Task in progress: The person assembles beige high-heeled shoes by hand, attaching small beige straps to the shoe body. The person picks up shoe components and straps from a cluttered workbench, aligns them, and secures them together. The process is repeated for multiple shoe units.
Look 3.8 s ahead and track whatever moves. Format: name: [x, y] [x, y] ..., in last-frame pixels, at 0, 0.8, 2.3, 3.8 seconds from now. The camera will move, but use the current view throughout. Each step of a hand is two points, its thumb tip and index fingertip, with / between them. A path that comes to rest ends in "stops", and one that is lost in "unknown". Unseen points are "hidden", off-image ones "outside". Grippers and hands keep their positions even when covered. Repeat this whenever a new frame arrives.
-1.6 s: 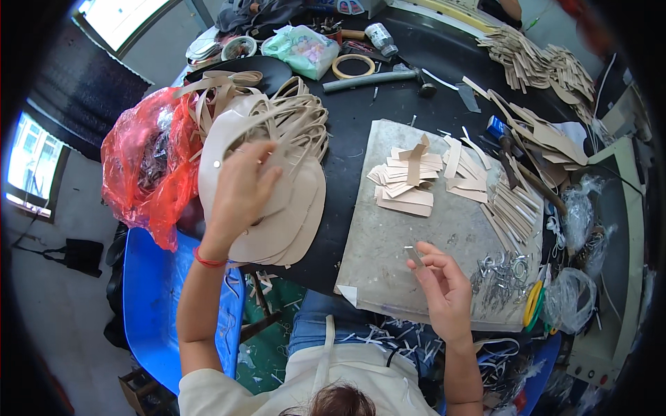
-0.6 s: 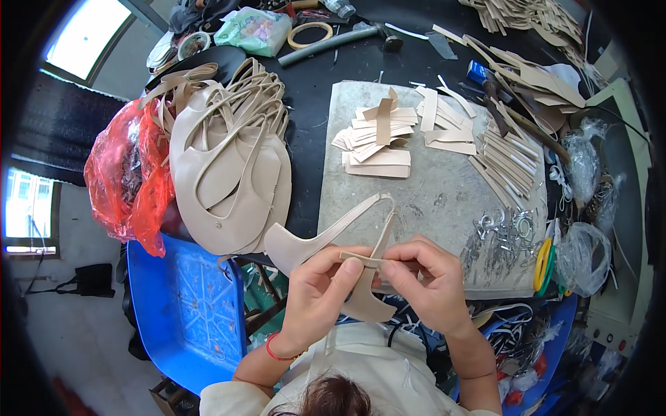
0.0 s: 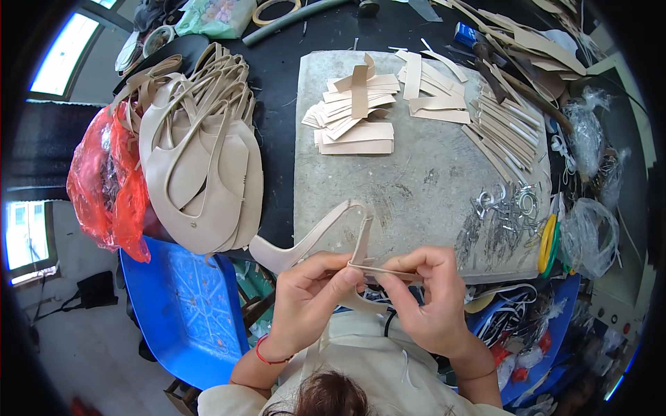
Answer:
beige shoe upper with metal stud: [317, 255] [316, 248] [329, 252] [178, 195]
narrow beige strap: [383, 270] [370, 258] [392, 234] [267, 233]
pale beige lining strip: hidden hidden [398, 240] [273, 238]
left hand: [356, 277]/[360, 257] [347, 263]/[344, 258] [380, 245]/[375, 237] [203, 216]/[210, 195]
right hand: [380, 277]/[400, 258] [392, 243]/[403, 217] [421, 234]/[422, 219] [490, 173]/[494, 165]

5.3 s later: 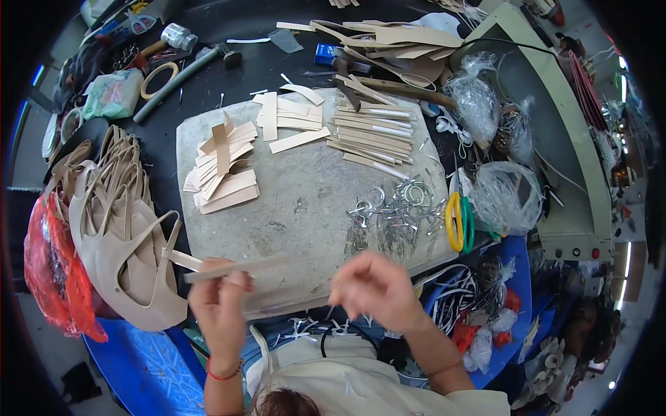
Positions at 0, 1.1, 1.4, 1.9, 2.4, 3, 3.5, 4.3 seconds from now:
beige shoe upper with metal stud: [125, 268] [125, 268] [125, 268] [125, 268] [123, 288] [147, 297] [145, 260] [157, 260]
narrow beige strap: [182, 260] [182, 260] [182, 260] [182, 260] [182, 260] [212, 373] [202, 317] [207, 319]
narrow beige strap: [234, 268] [271, 272] [270, 270] [245, 264] [263, 244] [204, 291] [192, 277] [221, 326]
left hand: [239, 275]/[240, 273] [273, 277]/[283, 268] [271, 278]/[281, 265] [251, 271]/[261, 258] [135, 259]/[123, 233] [197, 330]/[207, 316] [234, 335]/[210, 307] [216, 333]/[211, 313]
right hand: [341, 298]/[333, 295] [317, 294]/[312, 274] [314, 291]/[310, 268] [318, 291]/[319, 259] [279, 253]/[269, 242] [219, 299]/[209, 292] [199, 292]/[189, 282] [232, 325]/[226, 319]

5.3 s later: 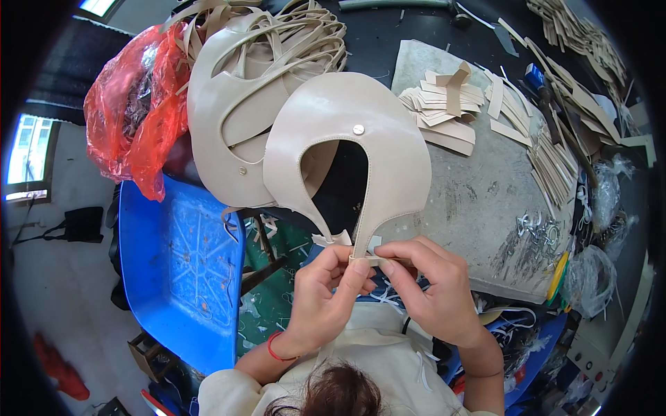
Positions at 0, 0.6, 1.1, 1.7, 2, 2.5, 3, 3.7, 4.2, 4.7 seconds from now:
beige shoe upper with metal stud: [349, 151] [347, 137] [339, 142] [362, 141] [382, 154] [378, 158] [380, 161] outside [485, 10] [475, 8]
narrow beige strap: [332, 239] hidden hidden hidden hidden hidden hidden outside [428, 9] [440, 20]
narrow beige strap: [375, 260] [387, 250] [381, 254] [415, 238] [434, 233] [431, 232] [433, 255] [495, 50] [488, 51] [485, 50]
narrow beige strap: hidden hidden hidden hidden hidden hidden hidden hidden [544, 178] [520, 172]
small stack of pale strips: [447, 140] [446, 136] [449, 134] [428, 237] [442, 220] stops
left hand: [364, 263]/[369, 257] [359, 253]/[364, 233] [351, 255]/[357, 236] [389, 250]/[385, 234] [419, 257]/[409, 242] [425, 239]/[412, 233] [400, 267]/[397, 245] [494, 39]/[493, 26] [477, 41]/[472, 27] [434, 240]/[459, 229]
right hand: [391, 266]/[390, 252] [456, 160]/[457, 134] [454, 160]/[455, 136] [468, 232]/[465, 216] [467, 231]/[464, 218] [458, 222]/[463, 209] [428, 282]/[426, 256] [528, 233]/[526, 218] [550, 191]/[552, 182] [537, 199]/[538, 189]

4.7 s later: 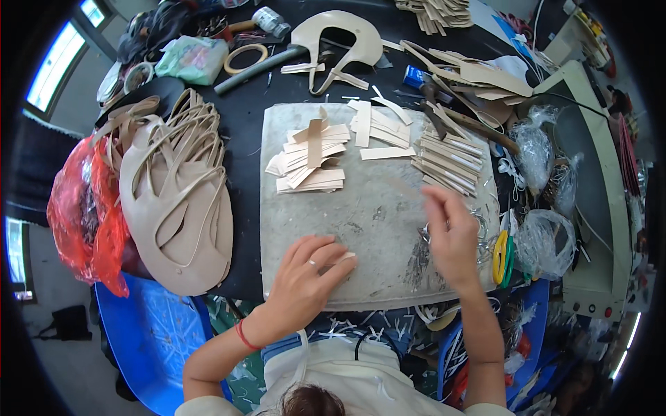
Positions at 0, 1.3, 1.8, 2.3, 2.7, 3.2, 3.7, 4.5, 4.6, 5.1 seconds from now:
beige shoe upper with metal stud: [170, 218] [170, 218] [170, 218] [170, 218] [170, 218] [170, 221] [245, 294] [285, 302] [281, 293] [281, 290]
narrow beige strap: [401, 187] [310, 269] [316, 264] [325, 267] [313, 265] [317, 242] [316, 258] [334, 303] [339, 308] [343, 301]
left hand: [336, 279]/[352, 263] [307, 273]/[316, 267] [314, 266]/[324, 255] [319, 272]/[331, 259] [309, 269]/[320, 256] [211, 234]/[204, 221] [260, 304]/[254, 273] [306, 305]/[303, 280] [316, 315]/[316, 290] [314, 303]/[319, 293]
right hand: [429, 204]/[426, 194] [424, 270]/[424, 262] [421, 253]/[419, 248] [360, 290]/[361, 269] [367, 294]/[373, 274] [332, 251]/[325, 238] [335, 277]/[324, 265] [328, 309]/[325, 301] [326, 312]/[326, 302] [339, 306]/[348, 289]

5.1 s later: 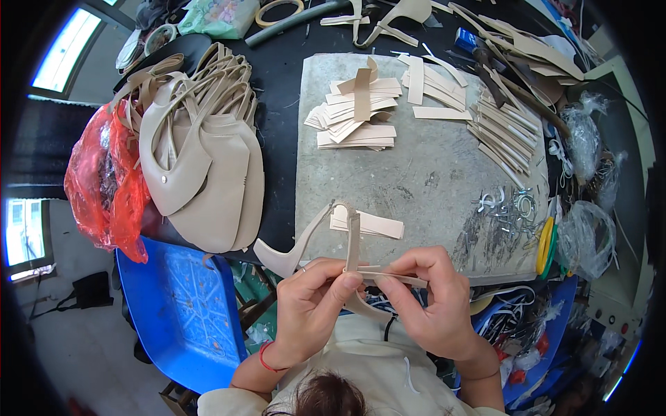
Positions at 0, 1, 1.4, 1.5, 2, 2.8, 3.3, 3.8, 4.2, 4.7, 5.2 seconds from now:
beige shoe upper with metal stud: [317, 260] [314, 256] [313, 245] [314, 245] [303, 248] [194, 161] [198, 183] stops
narrow beige strap: [387, 277] [391, 268] [376, 226] [376, 227] [379, 246] [256, 188] stops
narrow beige strap: hidden hidden hidden hidden hidden [498, 153] [502, 148] [382, 246] [380, 257] [372, 237] [365, 245]
left hand: [354, 277]/[361, 266] [365, 275]/[362, 264] [361, 223]/[353, 202] [361, 222]/[354, 202] [350, 252]/[350, 228] [233, 183]/[235, 163] [367, 254]/[377, 230] [396, 256]/[405, 241] [385, 261]/[389, 255] [348, 237]/[360, 229] [357, 242]/[369, 237]
right hand: [383, 283]/[396, 264] [424, 266]/[435, 239] [402, 230]/[409, 216] [402, 229]/[408, 217] [397, 255]/[405, 224] [506, 151]/[508, 145] [504, 153]/[507, 146] [417, 260]/[418, 244] [411, 267]/[409, 249] [452, 269]/[441, 263] [502, 227]/[503, 212]

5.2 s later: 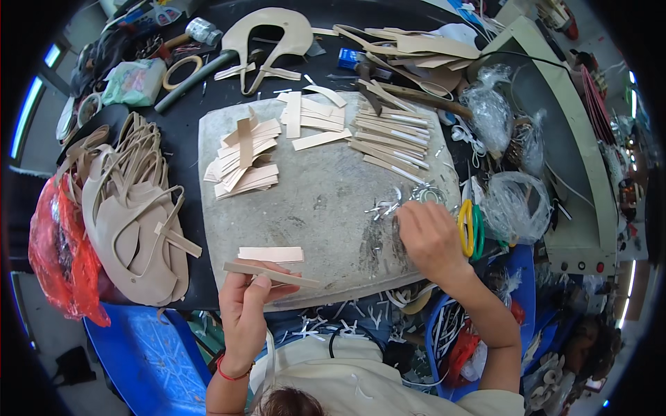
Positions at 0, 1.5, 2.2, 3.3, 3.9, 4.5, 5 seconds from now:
beige shoe upper with metal stud: [133, 241] [133, 241] [133, 241] [136, 267] [148, 244] [148, 244] [157, 247]
narrow beige strap: [180, 240] [180, 240] [180, 240] hidden [197, 296] [200, 303] [201, 302]
narrow beige strap: [271, 275] [281, 259] [270, 253] [195, 279] [191, 310] [204, 315] [218, 308]
left hand: [259, 273]/[270, 267] [276, 262]/[292, 256] [257, 258]/[271, 250] [183, 328]/[186, 319] [204, 325]/[188, 303] [184, 323]/[186, 311] [201, 322]/[203, 305]
right hand: [410, 224]/[406, 211] [323, 271]/[322, 262] [318, 266]/[309, 248] [206, 274]/[201, 276] [198, 303]/[193, 299] [202, 316]/[202, 314] [209, 314]/[203, 298]

